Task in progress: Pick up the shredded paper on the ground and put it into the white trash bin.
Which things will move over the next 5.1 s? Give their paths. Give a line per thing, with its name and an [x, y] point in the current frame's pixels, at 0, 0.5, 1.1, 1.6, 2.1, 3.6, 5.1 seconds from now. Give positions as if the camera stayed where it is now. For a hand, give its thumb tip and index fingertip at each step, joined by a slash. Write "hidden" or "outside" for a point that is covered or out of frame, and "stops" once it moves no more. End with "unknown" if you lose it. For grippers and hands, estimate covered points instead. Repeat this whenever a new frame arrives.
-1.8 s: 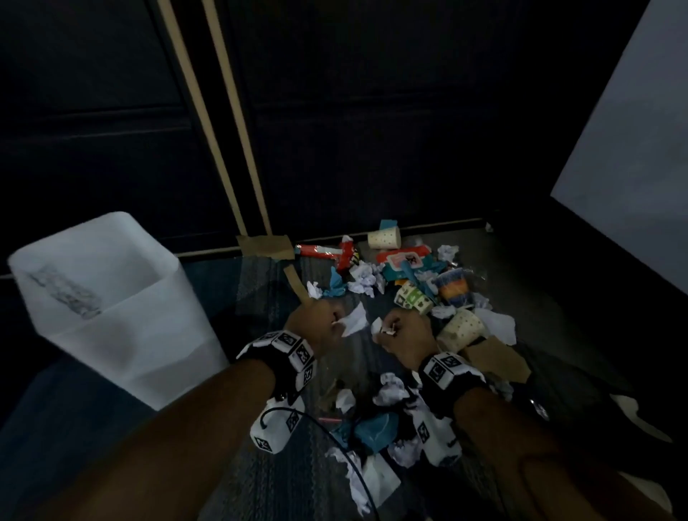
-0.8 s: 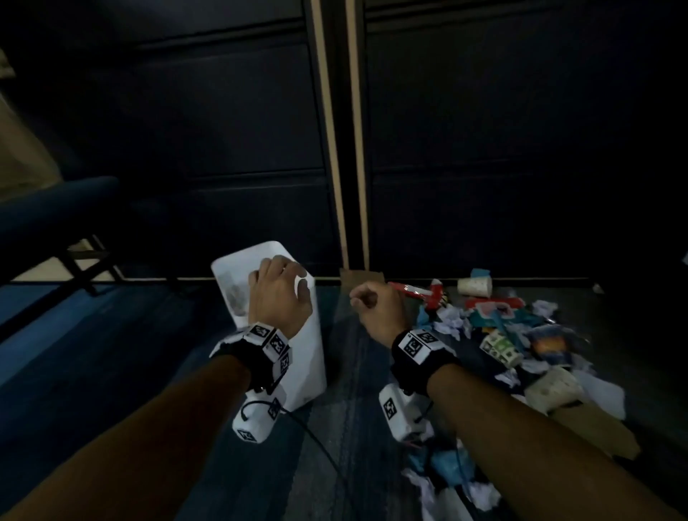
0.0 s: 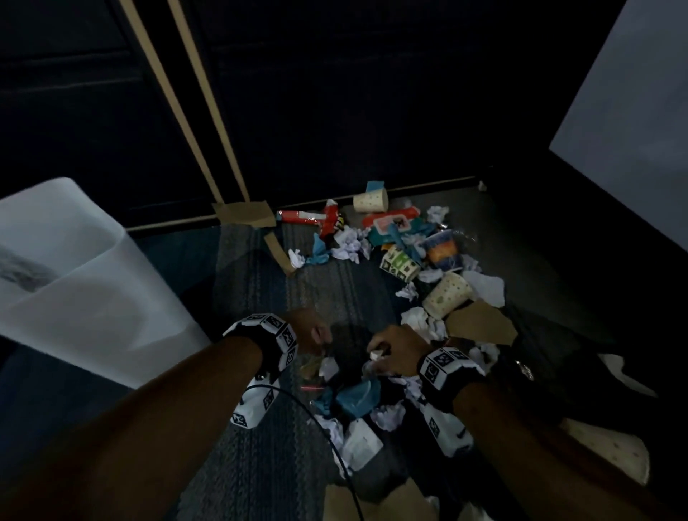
crumpled white paper: [376, 357] [367, 344] [361, 343] [299, 272] [7, 221] hidden hidden
small brownish scrap: [311, 368] [315, 370] [285, 317] [250, 254] outside hidden hidden
small white paper wad: [329, 368] [329, 368] [329, 368] [329, 368] hidden [333, 336] hidden
large crumpled blue paper: [359, 397] [359, 397] [359, 397] [359, 397] hidden [355, 379] [21, 204]
left hand: [319, 350]/[321, 344] [312, 351]/[316, 353] [303, 394]/[313, 359] [257, 283]/[254, 258] outside [334, 339]/[342, 318] [70, 265]/outside
right hand: [369, 368]/[370, 356] [369, 346]/[375, 340] [360, 344]/[371, 338] [304, 270]/[325, 263] [29, 229]/[76, 230] [373, 382]/[375, 381] [102, 280]/[49, 233]

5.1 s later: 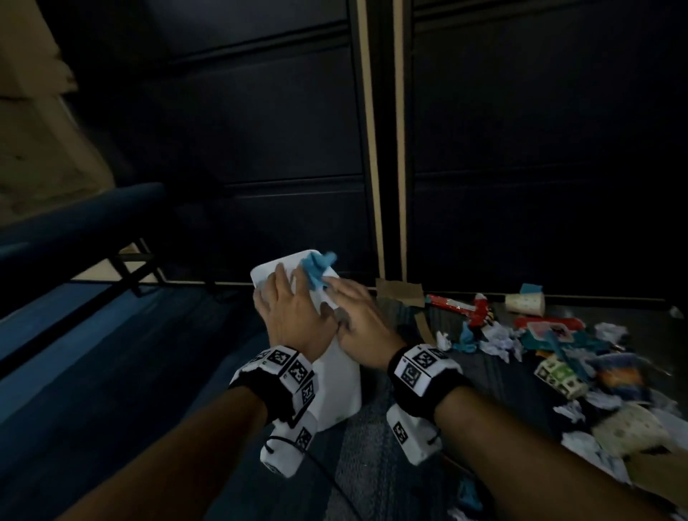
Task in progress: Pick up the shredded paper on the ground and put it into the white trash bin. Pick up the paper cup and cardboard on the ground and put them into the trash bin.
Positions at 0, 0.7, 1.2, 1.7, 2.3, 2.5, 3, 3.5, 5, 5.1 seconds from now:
small crumpled blue paper: [469, 494] [469, 494] [474, 500] [481, 480] [414, 325] [352, 282] hidden hidden hidden hidden
crumpled white paper: hidden hidden outside [528, 491] [449, 340] [403, 299] hidden hidden hidden hidden
left hand: [328, 308]/[302, 269] [427, 368]/[432, 360] [473, 496]/[490, 483] [476, 468]/[488, 471] [416, 336]/[411, 326] [351, 292]/[348, 283] [294, 298]/[294, 275] [475, 313]/[485, 314] outside outside
right hand: [342, 322]/[324, 286] [454, 386]/[440, 367] outside/[520, 512] [524, 496]/[524, 488] [452, 351]/[455, 346] [406, 310]/[416, 309] [341, 289]/[333, 276] [550, 323]/[545, 319] outside outside

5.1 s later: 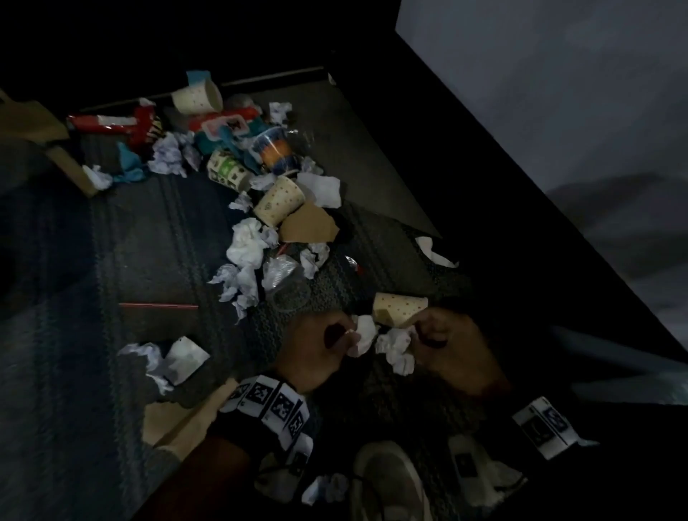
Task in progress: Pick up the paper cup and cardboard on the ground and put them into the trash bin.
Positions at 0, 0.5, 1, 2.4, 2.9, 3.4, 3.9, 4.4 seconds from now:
wrinkled white paper piece: [363, 334] outside hidden hidden hidden hidden hidden hidden
crumpled white paper ball: [396, 349] [155, 230] outside hidden hidden hidden hidden hidden
dotted paper cup: [400, 309] hidden hidden [396, 318] [390, 307] [356, 311] [325, 315] outside
plain cream paper cup: [266, 420] [266, 420] [266, 420] [266, 420] [266, 420] [270, 406] [258, 369] outside
left hand: [357, 335]/[354, 336] [47, 245]/[19, 239] outside [319, 353]/[318, 346] [302, 396]/[299, 387] [291, 381]/[281, 365] [271, 343]/[266, 321] outside
right hand: [407, 345]/[410, 338] [200, 230]/[182, 211] outside [381, 307]/[375, 285] [381, 332]/[388, 291] [345, 337]/[351, 294] [309, 332]/[300, 283] outside/[20, 111]

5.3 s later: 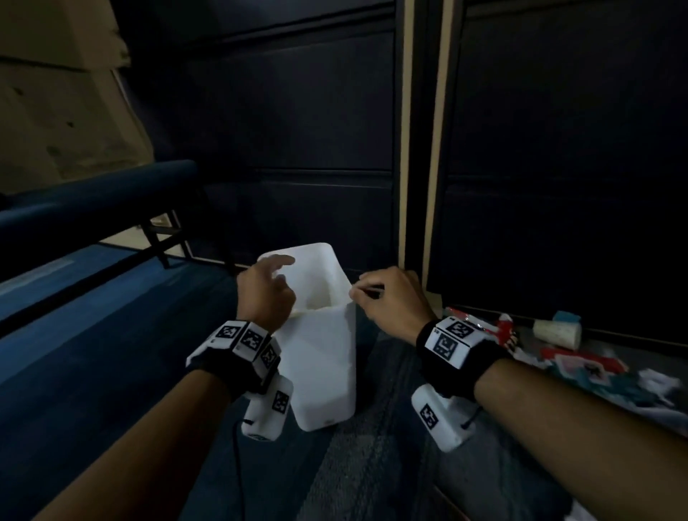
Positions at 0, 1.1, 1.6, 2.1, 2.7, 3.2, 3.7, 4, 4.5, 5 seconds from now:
small white paper scrap: hidden outside outside [588, 519] [307, 283] hidden hidden hidden hidden hidden
curved white paper strip: hidden outside outside outside [368, 294] hidden hidden hidden hidden hidden
left hand: [278, 280]/[296, 263] outside outside outside [324, 277]/[329, 276] [300, 291]/[301, 270] [446, 456]/[451, 451] outside outside outside
right hand: [355, 292]/[354, 295] outside outside outside [370, 321]/[364, 293] [329, 263]/[323, 267] [484, 477]/[478, 464] outside outside outside

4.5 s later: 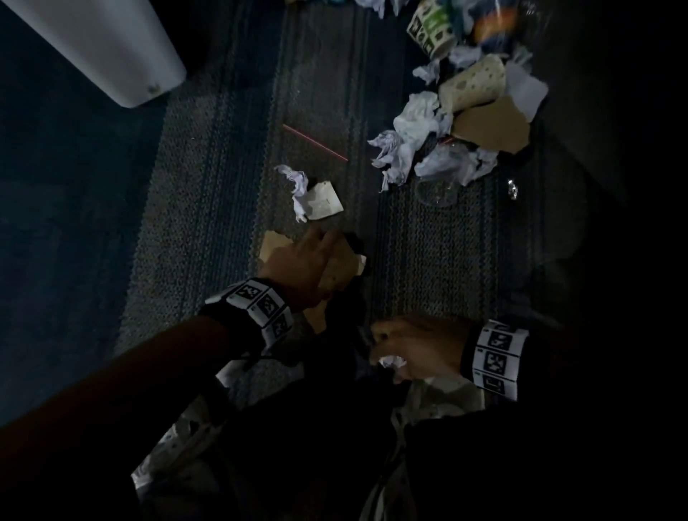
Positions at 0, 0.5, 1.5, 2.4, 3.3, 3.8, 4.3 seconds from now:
large torn cardboard piece: [335, 266] [344, 244] outside hidden hidden hidden hidden
crumpled white paper ball: [392, 362] [381, 295] outside hidden hidden hidden hidden
small brown cardboard piece: [275, 247] [275, 247] [275, 247] [275, 247] [309, 270] [270, 177] outside
flat white paper square: [323, 200] [323, 200] [323, 200] [323, 200] [317, 203] [288, 129] outside
left hand: [327, 289]/[336, 232] [333, 225]/[328, 227] outside [219, 85]/[223, 83] [282, 261]/[289, 234] [237, 179]/[238, 153] outside
right hand: [394, 383]/[378, 365] [391, 283]/[388, 283] outside [261, 66]/[254, 58] [334, 213]/[325, 188] [292, 116]/[287, 111] outside

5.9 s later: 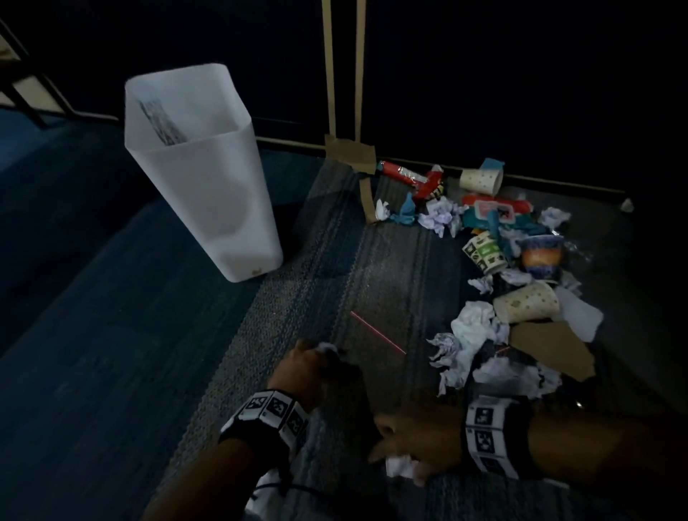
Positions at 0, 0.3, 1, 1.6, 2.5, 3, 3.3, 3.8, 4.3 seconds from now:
twisted white paper: [327, 350] [324, 344] [178, 85] hidden hidden hidden hidden hidden hidden
small crumpled white paper: [401, 466] [392, 443] [280, 133] hidden hidden hidden hidden hidden hidden
red straw: [378, 333] [378, 333] [378, 333] [378, 333] [363, 322] [356, 317] [351, 329] [326, 179] [139, 17]
crumpled white paper: [445, 349] [445, 349] [445, 349] [445, 349] [445, 349] [434, 347] [445, 321] [405, 146] [206, 53]
left hand: [321, 374]/[331, 354] [318, 363]/[326, 358] [208, 137]/[214, 125] [173, 101]/[176, 88] [404, 329]/[409, 330] [404, 342]/[405, 333] [406, 351]/[400, 327] [364, 139]/[359, 143] [122, 18]/[125, 12]
right hand: outside [390, 443]/[395, 446] [299, 146]/[303, 143] [237, 108]/[229, 96] [457, 331]/[451, 325] [441, 351]/[428, 329] [446, 328]/[440, 309] [407, 159]/[401, 135] [210, 73]/[201, 36]

